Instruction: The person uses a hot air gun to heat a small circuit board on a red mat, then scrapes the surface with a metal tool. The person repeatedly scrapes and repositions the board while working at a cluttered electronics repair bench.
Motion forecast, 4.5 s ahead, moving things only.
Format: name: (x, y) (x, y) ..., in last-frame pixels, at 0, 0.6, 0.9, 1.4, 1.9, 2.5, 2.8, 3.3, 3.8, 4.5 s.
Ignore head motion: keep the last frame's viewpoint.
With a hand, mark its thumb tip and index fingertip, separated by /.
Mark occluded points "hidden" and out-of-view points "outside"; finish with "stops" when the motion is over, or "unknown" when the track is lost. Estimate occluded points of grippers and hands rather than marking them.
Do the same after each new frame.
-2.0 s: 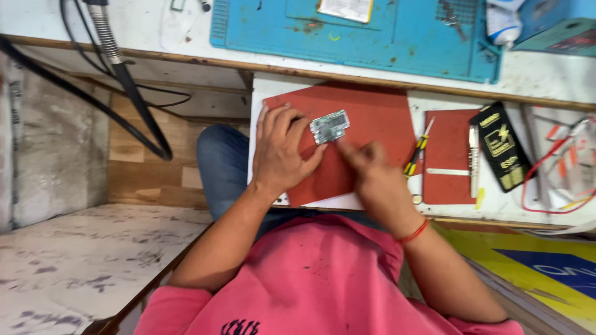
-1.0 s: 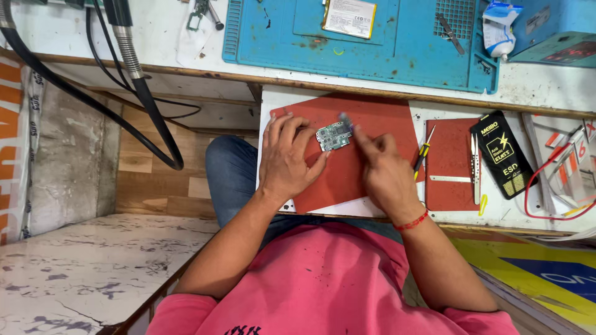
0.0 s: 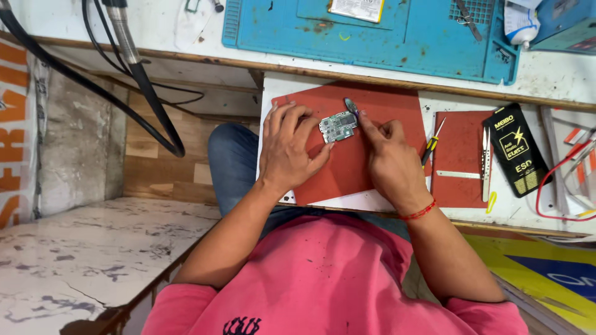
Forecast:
purple toothbrush: (366, 122) (346, 145) (351, 141) (352, 149) (344, 148) (361, 128) (354, 136) (349, 140) (355, 142) (364, 123)

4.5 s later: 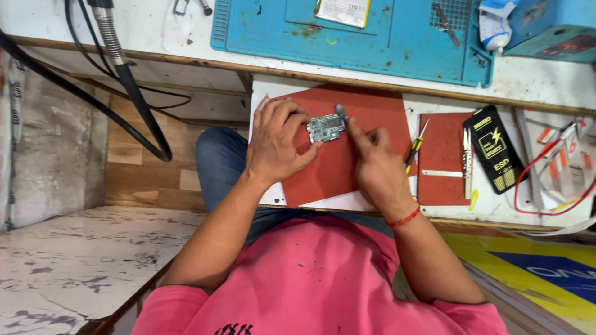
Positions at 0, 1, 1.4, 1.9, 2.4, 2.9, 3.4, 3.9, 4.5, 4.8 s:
small green circuit board: (326, 128) (324, 131) (327, 134) (327, 134) (326, 135) (326, 134) (322, 135) (326, 131) (328, 135) (331, 138)
purple toothbrush: (355, 129) (354, 137) (342, 150) (342, 148) (344, 140) (352, 133) (345, 132) (356, 130) (334, 156) (340, 156)

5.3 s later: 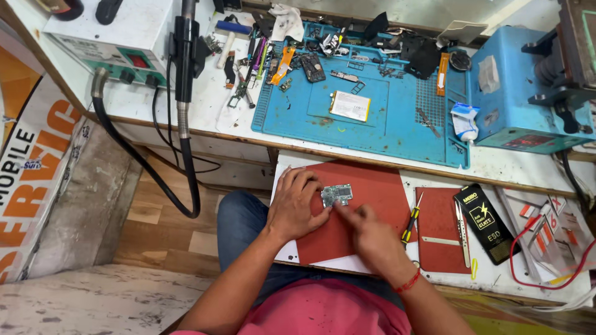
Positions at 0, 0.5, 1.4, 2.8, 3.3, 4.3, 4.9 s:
purple toothbrush: (344, 212) (347, 211) (343, 215) (354, 199) (353, 200) (357, 215) (361, 200)
right hand: (358, 221)/(341, 197) (360, 220)/(342, 192) (356, 232)/(339, 204) (368, 216)/(349, 189) (365, 219)/(350, 189) (357, 223)/(351, 201) (365, 208)/(358, 189)

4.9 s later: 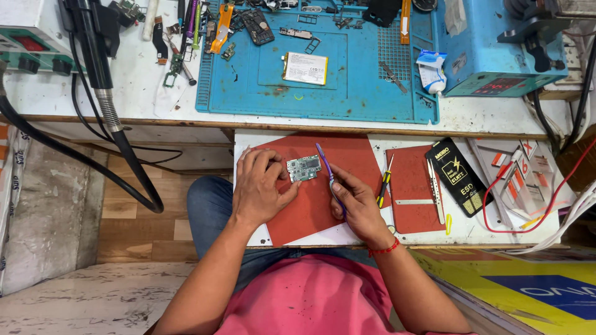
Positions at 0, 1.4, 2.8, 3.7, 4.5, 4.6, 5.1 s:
purple toothbrush: (332, 179) (319, 182) (317, 190) (312, 190) (317, 175) (315, 189) (318, 183)
left hand: (296, 184)/(280, 179) (298, 187)/(286, 164) (298, 187)/(284, 165) (296, 189)/(281, 169) (296, 187)/(282, 162) stops
right hand: (336, 186)/(327, 167) (333, 198)/(312, 174) (335, 202)/(311, 177) (328, 202)/(304, 177) (331, 193)/(313, 171) (334, 208)/(311, 181) (336, 200)/(315, 177)

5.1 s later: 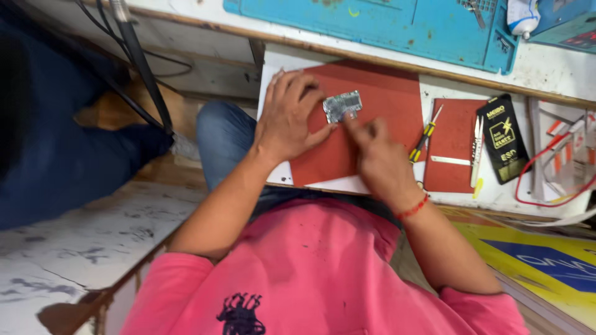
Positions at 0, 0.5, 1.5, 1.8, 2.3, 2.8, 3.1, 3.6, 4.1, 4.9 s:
purple toothbrush: (354, 128) (352, 125) (354, 128) (351, 132) (360, 125) (362, 134) (372, 115) (365, 114) (360, 118) (346, 131)

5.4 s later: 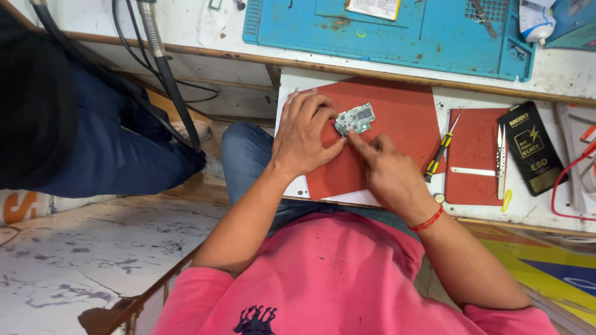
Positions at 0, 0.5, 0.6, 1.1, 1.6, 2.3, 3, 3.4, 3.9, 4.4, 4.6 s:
small green circuit board: (356, 119) (356, 117) (351, 119) (347, 120) (346, 122) (344, 131) (346, 133) (348, 126) stops
purple toothbrush: (359, 143) (359, 142) (378, 121) (374, 133) (361, 140) (384, 158) (367, 138) (361, 146) (355, 151) (538, 128) (584, 146)
left hand: (341, 141)/(332, 116) (341, 141)/(331, 114) (342, 141)/(331, 114) (341, 140)/(329, 111) (340, 145)/(323, 121) (335, 148)/(320, 123) (339, 152)/(328, 126) (337, 143)/(324, 122) stops
right hand: (379, 155)/(358, 126) (379, 155)/(358, 126) (382, 149)/(365, 118) (383, 160)/(363, 127) (370, 162)/(361, 138) (381, 174)/(366, 153) (371, 154)/(358, 130) (378, 162)/(358, 132) (372, 160)/(351, 131) (567, 123)/(547, 128) outside

